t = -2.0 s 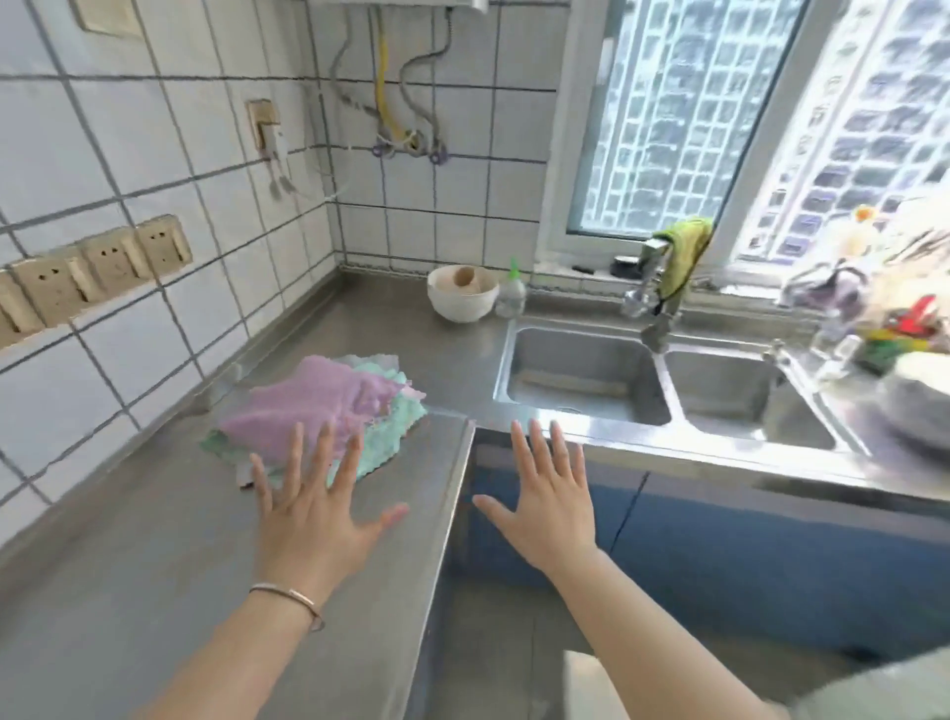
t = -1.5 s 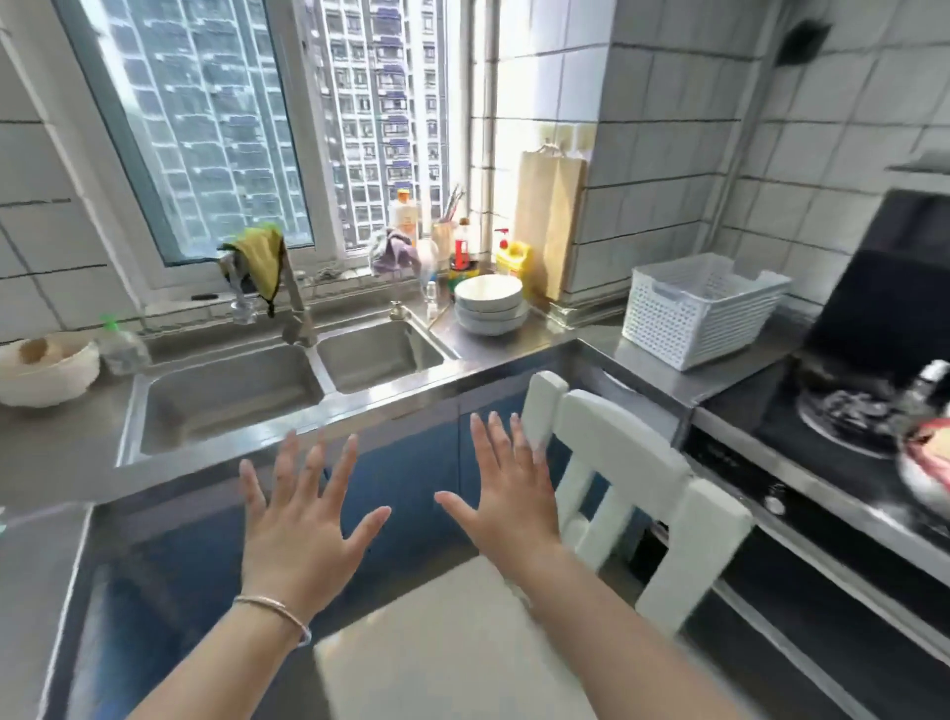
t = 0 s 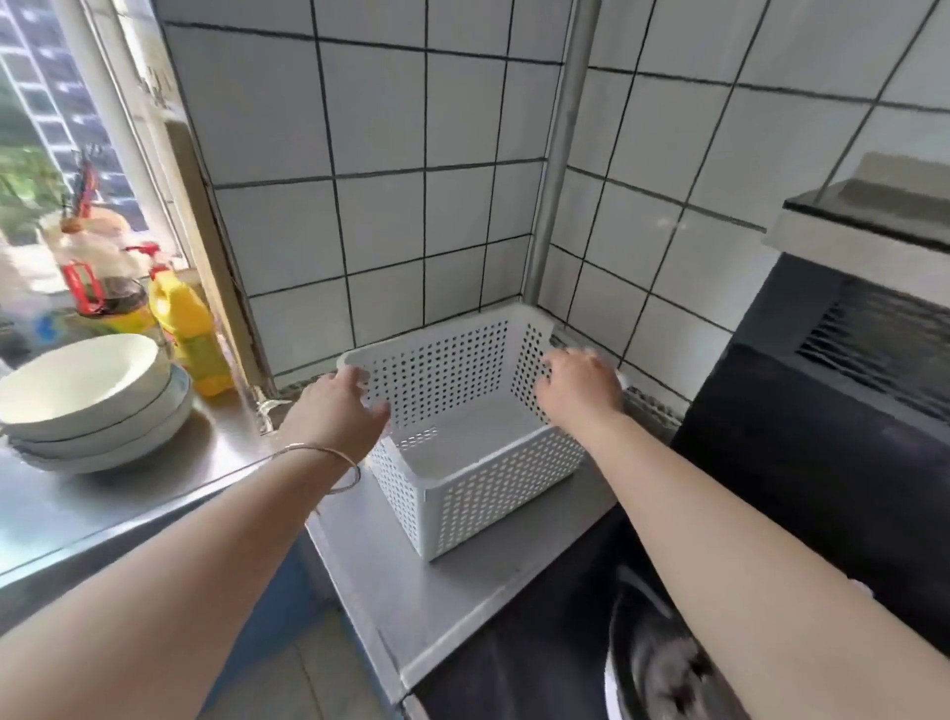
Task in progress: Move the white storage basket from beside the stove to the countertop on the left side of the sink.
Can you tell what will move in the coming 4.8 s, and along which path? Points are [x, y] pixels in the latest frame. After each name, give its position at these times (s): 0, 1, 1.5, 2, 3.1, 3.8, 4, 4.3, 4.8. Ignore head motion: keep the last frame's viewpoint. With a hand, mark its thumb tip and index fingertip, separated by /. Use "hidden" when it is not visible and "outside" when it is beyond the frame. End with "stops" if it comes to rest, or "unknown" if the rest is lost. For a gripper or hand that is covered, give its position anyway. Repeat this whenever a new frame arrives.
white perforated storage basket: [472, 430] [438, 414] outside hidden hidden hidden hidden hidden hidden
left hand: [385, 393]/[367, 367] [286, 385]/[286, 406] outside unknown
right hand: [548, 371]/[547, 360] [527, 333]/[535, 348] [217, 277]/[263, 308] unknown

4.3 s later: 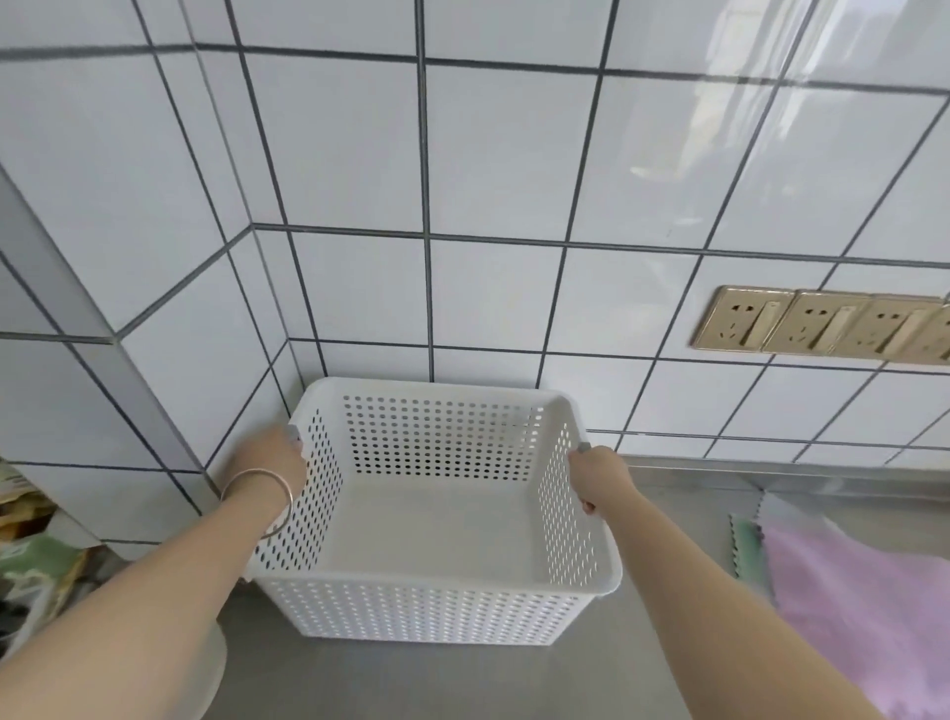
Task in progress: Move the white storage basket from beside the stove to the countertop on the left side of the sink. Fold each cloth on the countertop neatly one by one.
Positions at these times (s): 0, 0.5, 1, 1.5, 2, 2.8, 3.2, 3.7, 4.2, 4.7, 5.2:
white perforated storage basket: [433, 515] [377, 486] stops
purple and gray two-sided cloth: [873, 616] [873, 616] [873, 616] [873, 616] [872, 623] [704, 528] [662, 624] outside outside outside outside
left hand: [276, 445]/[288, 459] [390, 419]/[372, 395] [853, 650]/[857, 618] outside/[854, 717] [907, 688]/[906, 677] [710, 455]/[714, 446] outside/[661, 697] outside outside outside [524, 708]/outside
right hand: [584, 461]/[577, 479] [592, 457]/[603, 448] outside/[848, 704] outside outside outside outside/[858, 717] outside outside outside outside

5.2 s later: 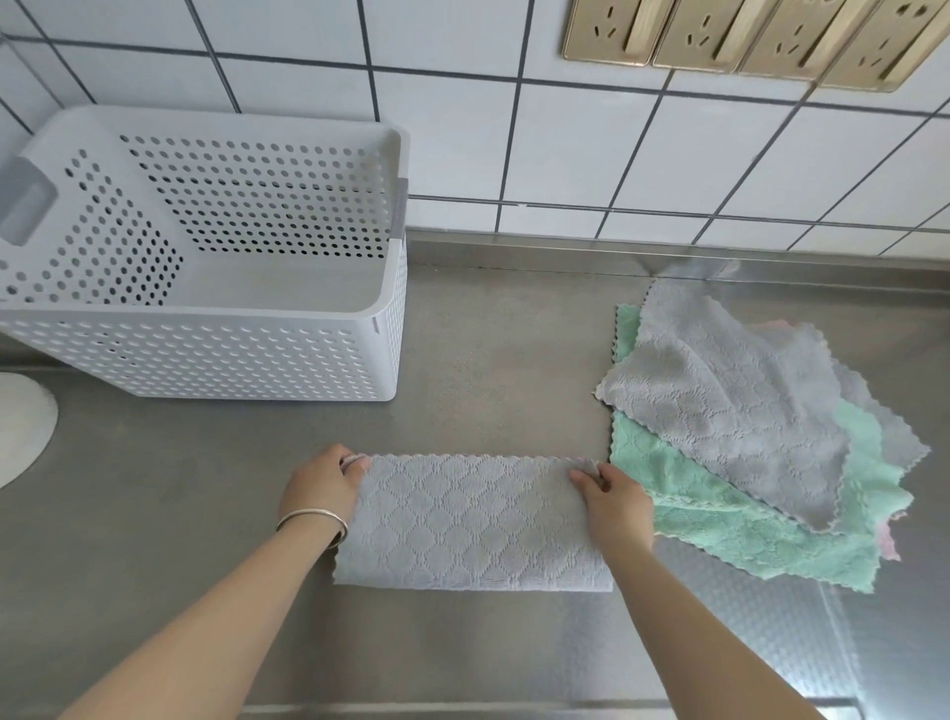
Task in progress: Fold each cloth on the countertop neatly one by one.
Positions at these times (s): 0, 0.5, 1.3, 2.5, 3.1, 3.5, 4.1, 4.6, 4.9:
purple and gray two-sided cloth: [472, 523] [478, 521] [453, 526] [406, 521] [456, 458] [474, 336] [458, 332] stops
purple and gray two-sided cloth: [730, 401] [730, 401] [730, 401] [730, 401] [730, 401] [730, 401] [730, 401] [730, 401] [792, 381]
left hand: [358, 455]/[349, 467] [434, 509]/[428, 467] [512, 508]/[503, 471] [357, 509]/[331, 474] [451, 497]/[440, 453] [470, 356]/[464, 316] [541, 408]/[552, 366] [658, 428]/[662, 427] [734, 345]/[731, 347]
right hand: [577, 471]/[584, 491] [586, 509]/[607, 475] [554, 555]/[561, 552] [402, 612]/[421, 542] [472, 500]/[484, 455] [481, 380]/[493, 335] [584, 403]/[577, 382] [718, 437]/[699, 433] [808, 444]/[802, 418]

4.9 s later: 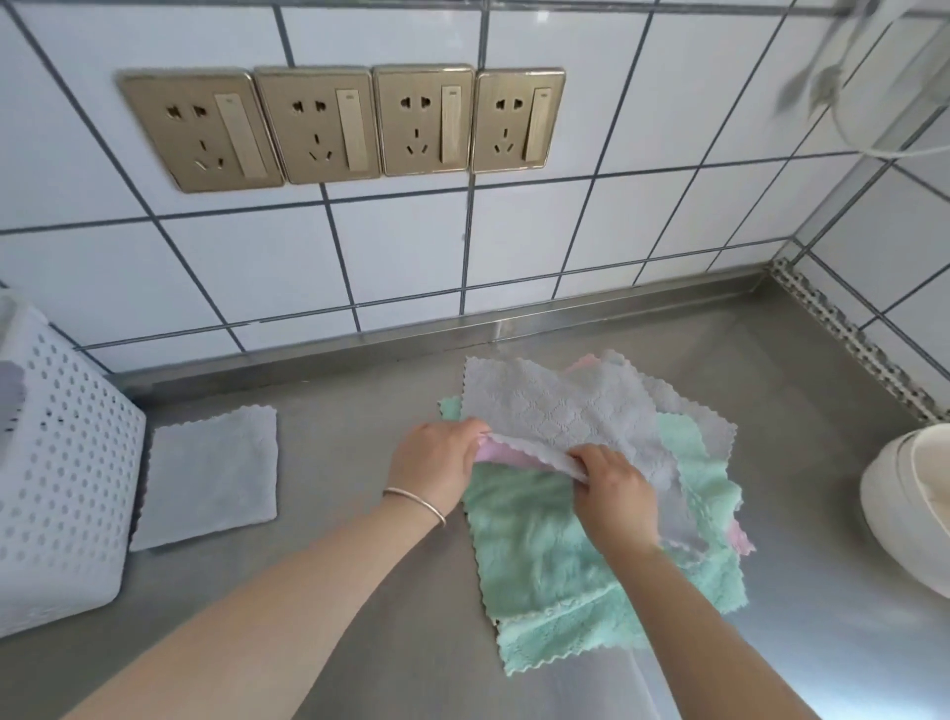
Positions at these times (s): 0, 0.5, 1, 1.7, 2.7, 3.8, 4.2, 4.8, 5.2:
purple and gray two-sided cloth: [572, 430] [391, 416] [232, 507] outside outside outside outside outside outside
left hand: [472, 432]/[484, 427] [159, 315]/[185, 313] outside outside [105, 702]/[107, 716] outside/[303, 655] [184, 717]/outside outside outside
right hand: [589, 500]/[574, 478] [519, 361]/[536, 392] [422, 481]/[406, 483] outside [385, 617]/[398, 618] outside outside outside outside

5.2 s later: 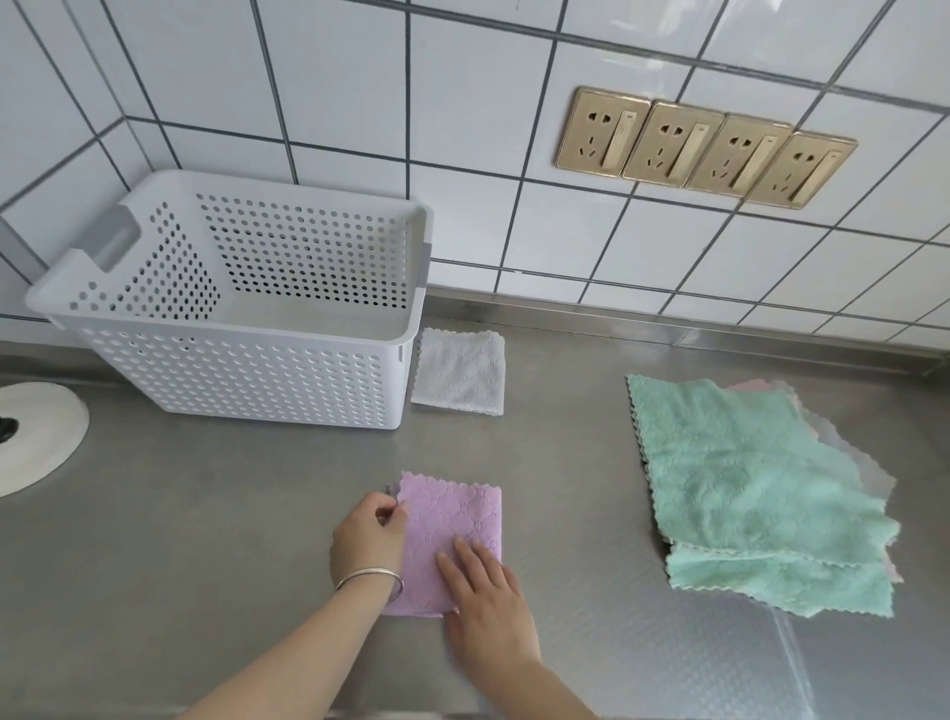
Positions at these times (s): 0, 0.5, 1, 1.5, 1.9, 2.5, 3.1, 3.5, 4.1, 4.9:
purple and gray two-sided cloth: [444, 540] [438, 543] [484, 516] [563, 396] [568, 369] [567, 382] stops
green and pink two-sided cloth: [754, 472] [754, 472] [754, 472] [754, 472] [754, 472] [748, 478] [778, 468] [788, 428] [583, 374] [502, 598]
left hand: [401, 505]/[402, 512] [386, 517]/[373, 492] [473, 542]/[457, 487] [560, 419]/[544, 397] [576, 386]/[554, 367] [598, 547]/[613, 515] [717, 527]/[747, 491] [730, 383]/[732, 379] [472, 274]/[491, 266] [371, 646]/[382, 668]
right hand: [447, 627]/[438, 583] [454, 623]/[441, 567] [496, 567]/[502, 502] [582, 413]/[581, 395] [589, 402]/[585, 372] [671, 564]/[686, 564] [764, 517]/[762, 511] outside [801, 334]/[778, 330] [642, 641]/[650, 662]

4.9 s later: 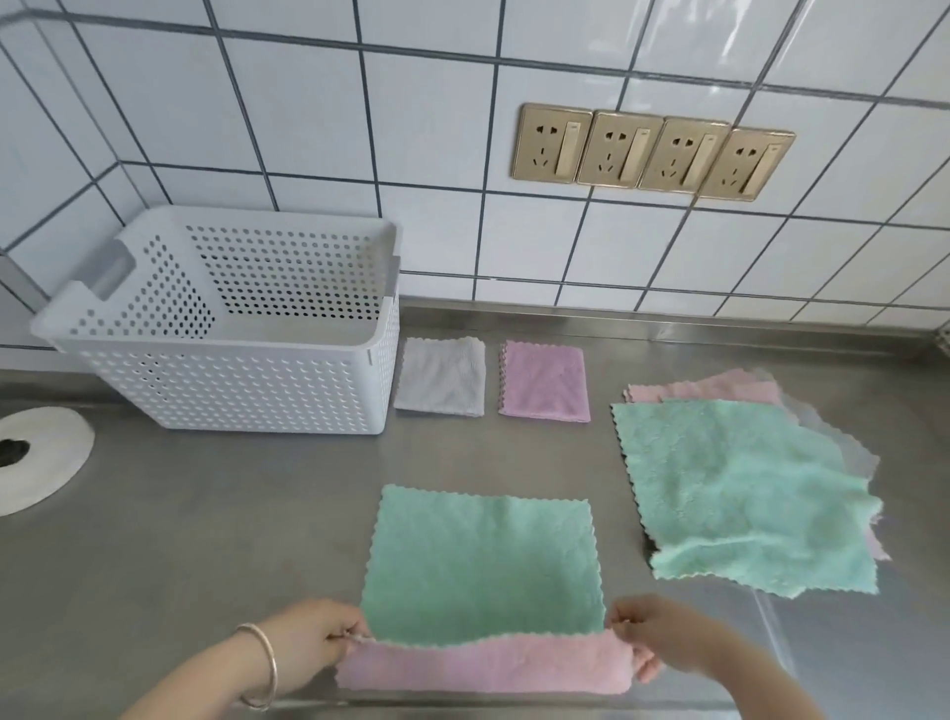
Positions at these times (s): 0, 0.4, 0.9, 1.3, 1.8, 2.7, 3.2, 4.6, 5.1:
green and pink two-sided cloth: [484, 591] [484, 566] [486, 561] [491, 559] [478, 561] [436, 541] [426, 545] [462, 393] [450, 382]
left hand: [353, 637]/[360, 655] [379, 514]/[386, 522] [386, 491]/[381, 492] [451, 525]/[451, 493] [523, 591]/[516, 503] [402, 513]/[399, 499] [400, 547]/[375, 496] [434, 378]/[427, 344] [422, 372]/[417, 346]
right hand: [617, 625]/[622, 642] [603, 533]/[593, 541] [594, 503]/[583, 508] [581, 505]/[598, 485] [577, 588]/[576, 592] [439, 629]/[446, 536] [435, 575]/[441, 528] [496, 390]/[509, 365] [477, 372]/[490, 348]

